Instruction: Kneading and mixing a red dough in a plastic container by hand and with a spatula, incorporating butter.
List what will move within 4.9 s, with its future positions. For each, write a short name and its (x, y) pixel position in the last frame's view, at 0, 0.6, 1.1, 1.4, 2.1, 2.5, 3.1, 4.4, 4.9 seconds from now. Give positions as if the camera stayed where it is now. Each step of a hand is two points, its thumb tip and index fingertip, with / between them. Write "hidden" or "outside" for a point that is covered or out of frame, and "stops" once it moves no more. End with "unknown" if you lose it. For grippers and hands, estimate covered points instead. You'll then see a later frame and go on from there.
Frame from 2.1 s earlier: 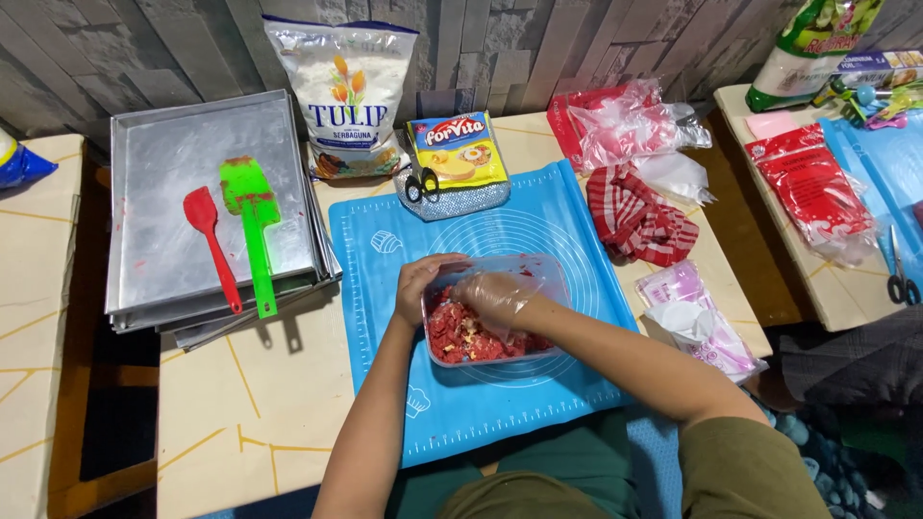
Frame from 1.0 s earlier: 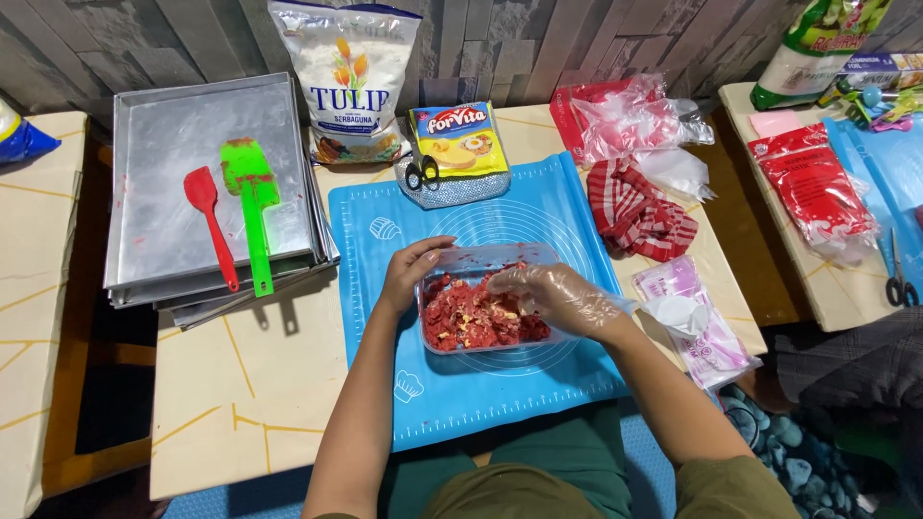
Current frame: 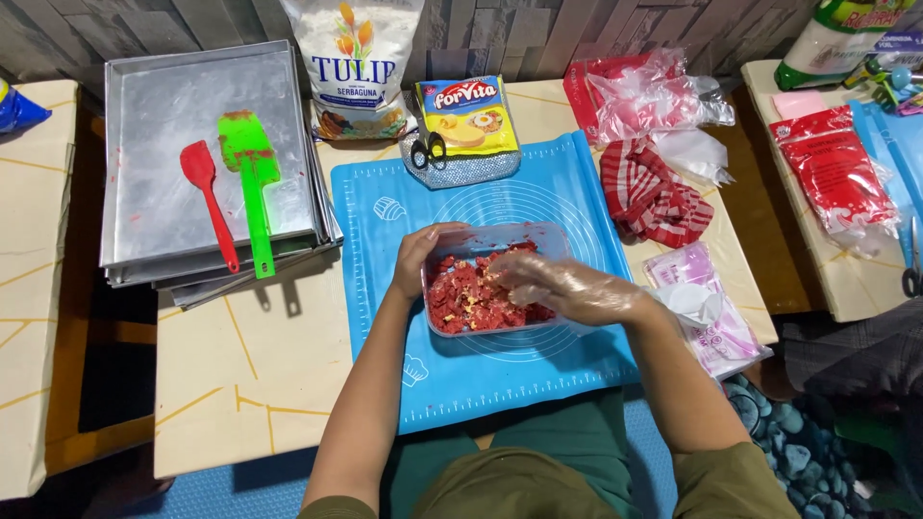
red dough: (482, 296) (488, 297) (488, 297) (488, 297) (488, 297) (488, 297) (488, 297) (462, 292) (463, 296)
left hand: (435, 229)/(464, 223) (400, 234)/(411, 220) (546, 379)/(536, 365) (542, 371)/(541, 385) (599, 390)/(555, 357) (583, 376)/(582, 373) (470, 369)/(442, 342) (466, 345)/(430, 245) (464, 345)/(430, 245)
right hand: (519, 292)/(493, 270) (610, 207)/(544, 202) (610, 251)/(545, 226) (627, 248)/(555, 220) (620, 273)/(588, 213) (603, 258)/(597, 206) (526, 289)/(486, 286) (452, 265)/(439, 279) (465, 286)/(439, 286)

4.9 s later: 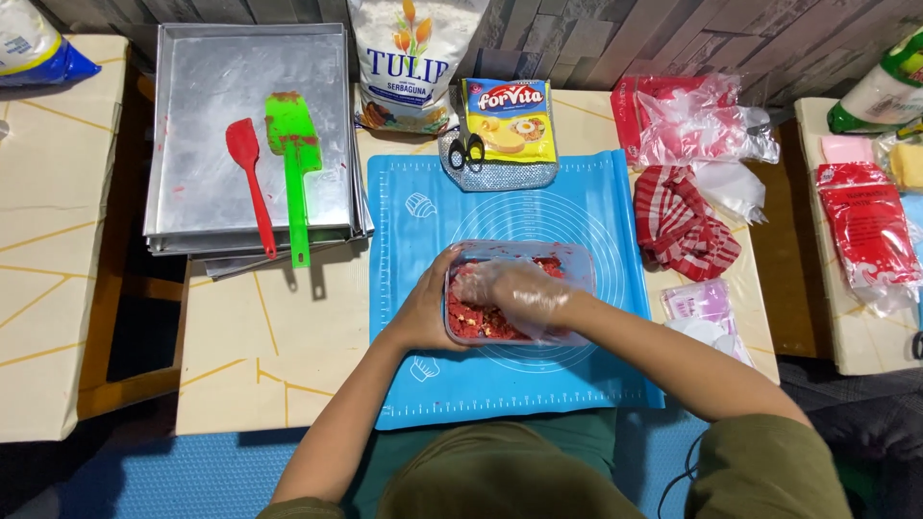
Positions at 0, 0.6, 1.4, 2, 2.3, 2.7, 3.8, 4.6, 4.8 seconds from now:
red dough: (490, 311) (496, 287) (497, 295) (494, 303) (499, 300) (492, 297) (498, 293) stops
right hand: (490, 296)/(463, 291) (476, 303)/(481, 314) (493, 320)/(482, 317) (477, 302)/(478, 310) (550, 295)/(518, 272) (513, 305)/(497, 293) (492, 300)/(468, 275) (496, 322)/(509, 327) (527, 311)/(500, 316)

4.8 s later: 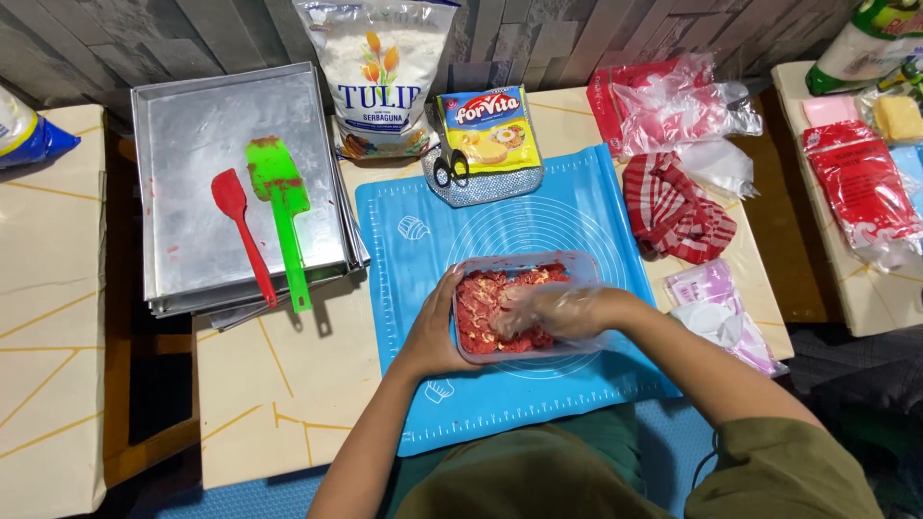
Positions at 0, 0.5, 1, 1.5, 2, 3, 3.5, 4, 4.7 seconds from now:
red dough: (503, 310) (527, 335) (527, 335) (527, 335) (527, 335) (527, 335) (527, 335) (527, 335) (520, 319)
left hand: (496, 367)/(464, 269) (512, 375)/(467, 293) (582, 402)/(546, 366) (552, 392)/(558, 391) (570, 423)/(560, 423) (591, 407)/(569, 402) (604, 430)/(602, 429) (476, 386)/(448, 361) (510, 365)/(469, 264)
right hand: (535, 326)/(508, 334) (610, 261)/(554, 248) (660, 277)/(604, 255) (673, 291)/(609, 259) (661, 292)/(586, 250) (606, 304)/(573, 256) (583, 319)/(553, 268) (586, 301)/(568, 297) (542, 287)/(557, 297)

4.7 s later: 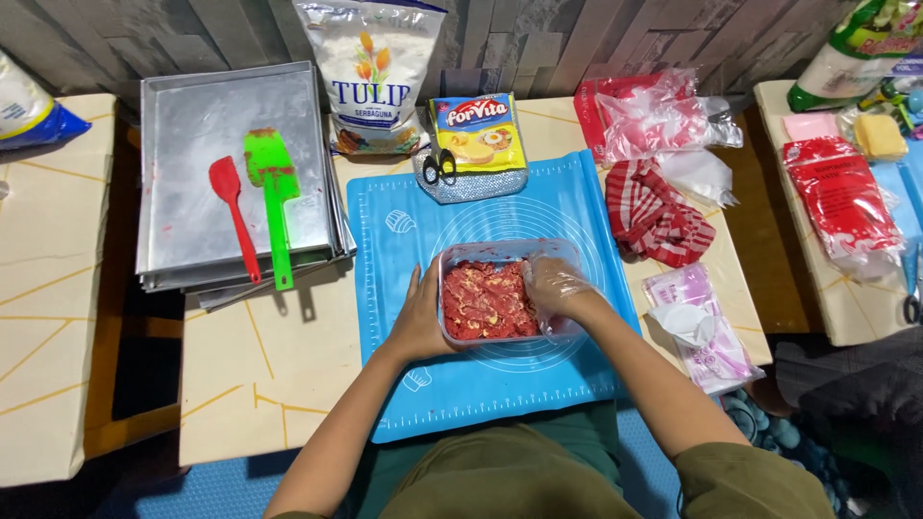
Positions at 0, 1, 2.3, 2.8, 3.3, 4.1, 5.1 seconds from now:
red dough: (490, 301) (460, 315) (473, 299) (468, 282) (464, 299) (460, 309) (461, 307)
left hand: (484, 350)/(446, 252) (480, 348)/(441, 252) (468, 364)/(443, 246) (471, 360)/(445, 246) (475, 363)/(445, 249) stops
right hand: (518, 278)/(534, 289) (483, 300)/(465, 296) (504, 309)/(496, 291) (508, 297)/(499, 281) (500, 314)/(500, 316) (480, 305)/(476, 315) (486, 323)/(476, 341)

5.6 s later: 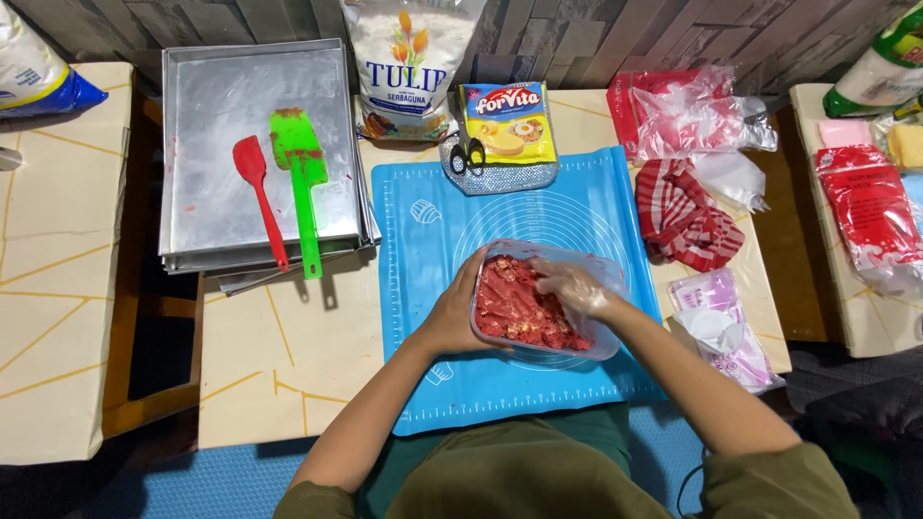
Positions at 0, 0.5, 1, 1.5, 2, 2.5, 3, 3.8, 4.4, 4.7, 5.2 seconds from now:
red dough: (524, 304) (530, 303) (530, 308) (540, 308) (558, 314) (539, 308) (528, 303) (587, 337) stops
left hand: (516, 354)/(488, 245) (516, 347)/(480, 240) (513, 349)/(482, 250) (510, 352)/(494, 258) (499, 237)/(497, 240) (507, 239)/(492, 255) (504, 236)/(491, 253) (509, 288)/(517, 297) (598, 360)/(587, 360) (596, 413)/(621, 414) (576, 380)/(556, 368)
right hand: (545, 292)/(531, 278) (490, 273)/(476, 268) (486, 276)/(484, 287) (539, 309)/(531, 321) (595, 316)/(556, 312) (541, 318)/(541, 310) (526, 312)/(527, 303) (670, 255)/(619, 231) (646, 275)/(603, 238) (658, 286)/(622, 239) (707, 282)/(655, 230)

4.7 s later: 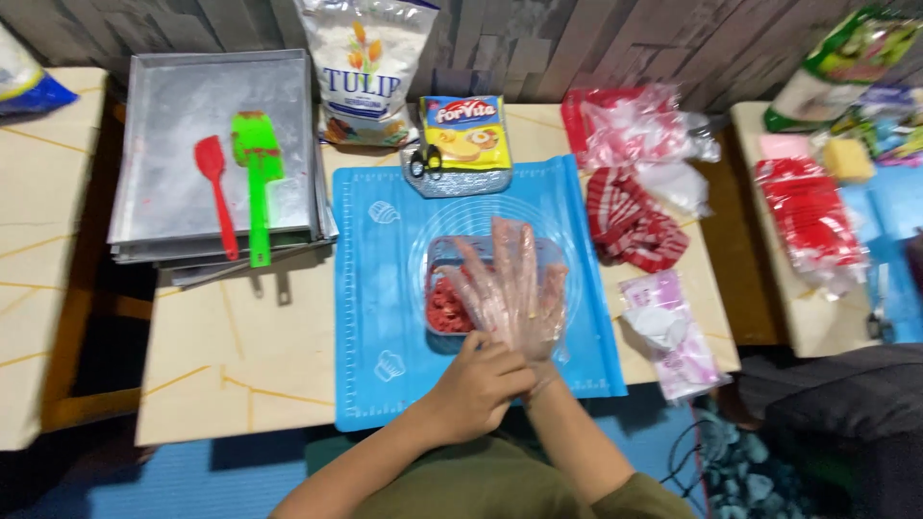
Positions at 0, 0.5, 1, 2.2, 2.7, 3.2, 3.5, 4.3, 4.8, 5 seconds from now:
red dough: (451, 301) (451, 301) (451, 301) (451, 301) (451, 301) (451, 301) (451, 301) (451, 301) (469, 289) (464, 291)
left hand: (507, 393)/(527, 391) (489, 362)/(473, 352) (491, 373)/(491, 378) (504, 343)/(494, 337) (506, 329)/(487, 346) (516, 358)/(501, 369) (482, 337)/(477, 347) (421, 347)/(388, 283) (447, 341)/(428, 235) (447, 340)/(431, 240)
right hand: (562, 270)/(528, 228) (601, 264)/(548, 214) (604, 264)/(538, 205) (472, 264)/(584, 237) (477, 252)/(604, 247) (509, 256)/(576, 203) (595, 254)/(596, 202) (543, 275)/(529, 265) (526, 330)/(490, 265) (505, 334)/(482, 272)

